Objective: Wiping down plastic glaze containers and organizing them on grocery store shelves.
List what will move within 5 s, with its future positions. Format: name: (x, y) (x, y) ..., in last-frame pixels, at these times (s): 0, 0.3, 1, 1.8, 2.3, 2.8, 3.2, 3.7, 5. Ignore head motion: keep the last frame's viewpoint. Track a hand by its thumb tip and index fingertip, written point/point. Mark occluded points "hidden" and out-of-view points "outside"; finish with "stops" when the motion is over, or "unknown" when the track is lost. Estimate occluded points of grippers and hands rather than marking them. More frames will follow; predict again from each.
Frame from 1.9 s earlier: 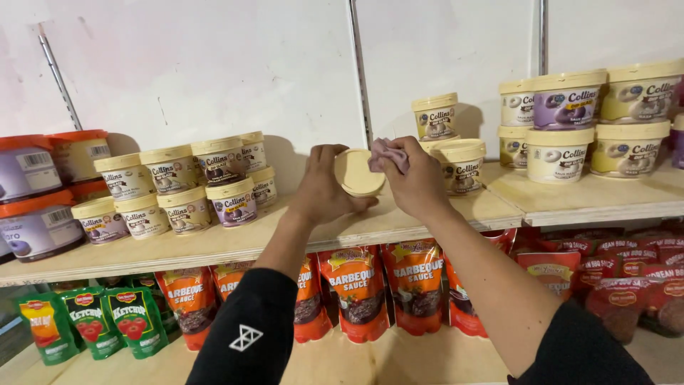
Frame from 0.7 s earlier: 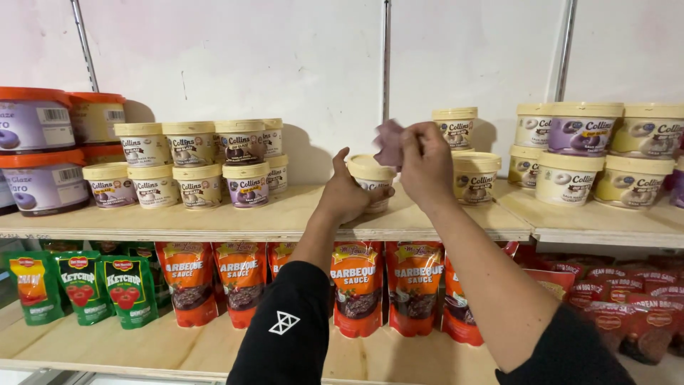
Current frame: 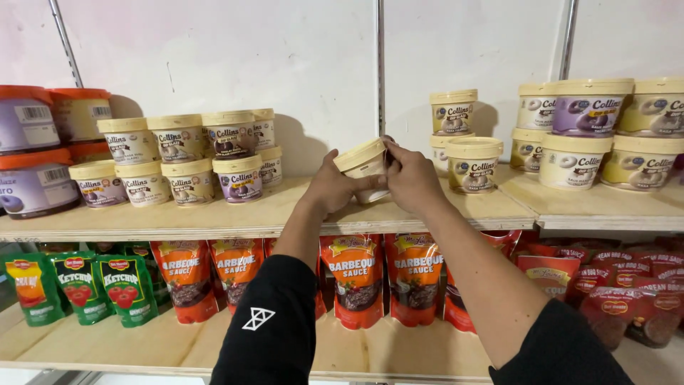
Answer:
mauve cleaning cloth: (387, 150) (388, 147) (392, 139) (374, 171) (360, 189) (359, 207) (382, 193) (392, 183) (447, 186)
white Collins glaze tub: (366, 171) (365, 176) (359, 171) (358, 169) (342, 150) (364, 165) (385, 154) (447, 98) (473, 111)
left hand: (383, 181)/(337, 151) (375, 179)/(342, 147) (379, 183)/(363, 155) (371, 170)/(341, 150) (350, 140)/(341, 158) (363, 161)/(345, 157) (375, 195)/(369, 177) (397, 180)/(379, 197) (448, 197)/(450, 164)
right hand: (393, 167)/(385, 146) (389, 172)/(386, 162) (387, 155)/(390, 153) (381, 167)/(389, 166) (369, 180)/(372, 178) (359, 201)/(374, 165) (367, 172)/(381, 158) (409, 124)/(488, 55) (474, 123)/(501, 74)

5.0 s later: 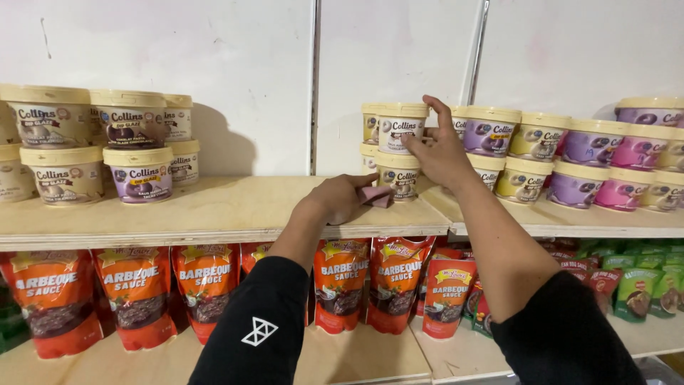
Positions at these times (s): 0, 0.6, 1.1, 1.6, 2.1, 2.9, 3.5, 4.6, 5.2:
mauve cleaning cloth: (375, 196) (376, 194) (378, 196) (368, 178) (317, 183) (230, 190) (269, 167) (131, 137) (222, 133)
brown Collins chocolate glaze tub: (130, 119) (130, 119) (130, 119) (130, 119) (130, 119) (110, 109) (192, 142) (212, 168) (202, 168)
left hand: (376, 206)/(378, 175) (382, 202)/(383, 191) (380, 208)/(381, 195) (355, 183)/(350, 166) (322, 175)/(299, 179) (142, 122)/(50, 99) (199, 172)/(147, 118) (213, 185)/(183, 157) (209, 190)/(193, 162)
right hand: (402, 138)/(426, 98) (389, 148)/(428, 124) (396, 148)/(419, 129) (406, 141)/(443, 105) (328, 201)/(325, 188) (203, 192)/(251, 187) (265, 160)/(281, 165) (141, 148)/(146, 137) (213, 126)/(225, 149)

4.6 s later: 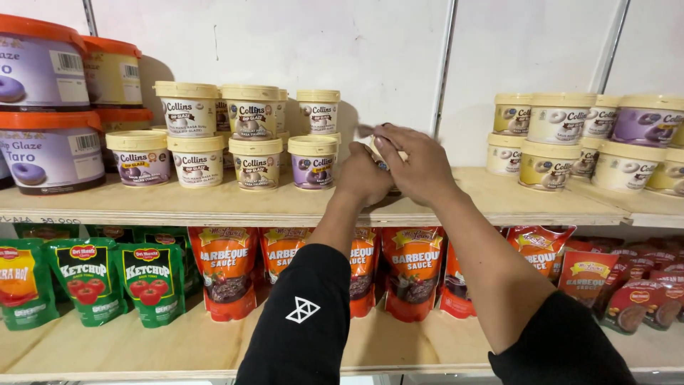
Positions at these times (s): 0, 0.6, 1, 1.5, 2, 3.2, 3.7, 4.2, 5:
mauve cleaning cloth: (371, 132) (410, 126) (407, 128) (418, 119) (406, 132) (388, 179) (388, 191) (412, 188) (342, 175)
brown Collins chocolate glaze tub: (387, 158) (383, 158) (376, 150) (389, 159) (384, 157) (367, 130) (373, 133) (435, 154) (462, 157)
left hand: (400, 173)/(362, 148) (408, 177)/(371, 153) (398, 164)/(349, 135) (405, 170)/(355, 127) (394, 164)/(350, 126) (366, 120)/(336, 120) (368, 120)/(340, 101) (419, 184)/(407, 161) (401, 181)/(387, 181)
right hand: (378, 142)/(377, 132) (409, 121)/(401, 140) (394, 135)/(394, 134) (421, 126)/(408, 147) (409, 129)/(401, 145) (391, 159)/(388, 177) (396, 159)/(409, 128) (424, 156)/(469, 125) (476, 139)/(476, 132)

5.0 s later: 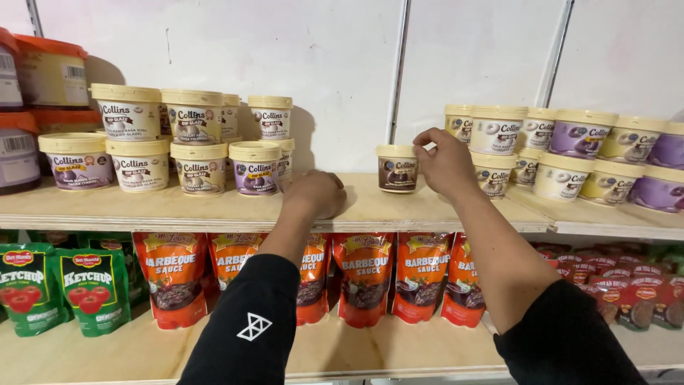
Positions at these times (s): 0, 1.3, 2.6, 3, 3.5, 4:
brown Collins chocolate glaze tub: (399, 169) (416, 162) stops
left hand: (342, 192)/(332, 191) (371, 192)/(357, 193) (376, 194)/(358, 194) (376, 194)/(357, 194) (374, 193)/(356, 192) (368, 193)/(352, 191)
right hand: (414, 152)/(415, 145) (420, 158)/(421, 146) (426, 149)/(424, 144) (472, 114)/(460, 109) (420, 158)/(419, 143) (414, 156)/(419, 130)

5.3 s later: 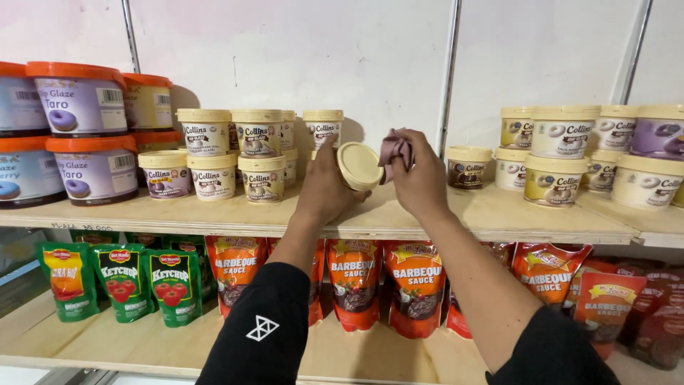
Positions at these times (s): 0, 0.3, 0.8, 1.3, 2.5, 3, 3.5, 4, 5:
mauve cleaning cloth: (394, 152) (332, 155) (336, 154) (351, 158) (384, 150) (365, 164) (385, 153) hidden hidden
purple Collins taro glaze tub: (358, 167) (355, 167) (349, 168) (348, 163) (348, 172) (347, 181) (358, 184) (353, 181) (359, 178)
left hand: (366, 191)/(333, 134) (355, 186)/(353, 164) (359, 192)/(344, 162) (352, 166)/(337, 156) (369, 191)/(342, 152) (365, 191)/(350, 162) (366, 189)/(345, 153) (367, 179)/(330, 143) (366, 177)/(338, 152)
right hand: (393, 157)/(400, 133) (334, 170)/(336, 147) (348, 167)/(346, 159) (355, 160)/(365, 169) (373, 141)/(373, 147) (363, 154)/(369, 159) (392, 147)/(372, 166) (376, 143)/(371, 155) (379, 144)/(375, 177)

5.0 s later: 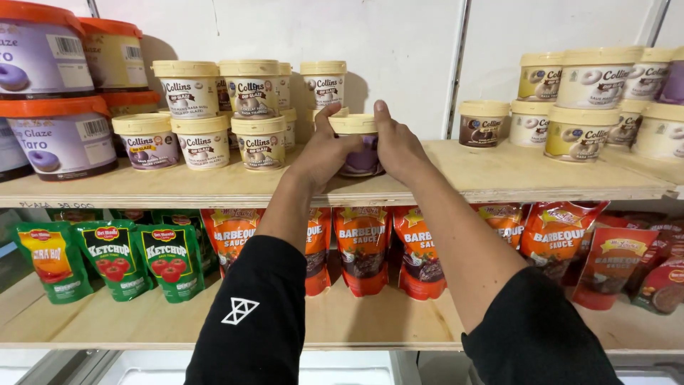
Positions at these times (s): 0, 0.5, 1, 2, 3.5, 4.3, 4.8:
mauve cleaning cloth: hidden hidden (386, 176) (389, 176) (390, 174) (367, 143) (388, 175)
purple Collins taro glaze tub: (358, 144) (364, 149) (358, 144) (366, 149) (363, 146) (335, 125) (383, 124)
left hand: (367, 143)/(330, 117) (376, 154)/(340, 110) (378, 152)/(336, 116) (377, 165)/(343, 120) (377, 165)/(349, 126) (363, 128)/(322, 123) (385, 182)/(369, 146)
right hand: (379, 104)/(373, 142) (396, 98)/(384, 147) (388, 103)/(381, 150) (398, 106)/(384, 148) (396, 108)/(392, 146) (348, 166)/(368, 114) (374, 126)/(371, 143)

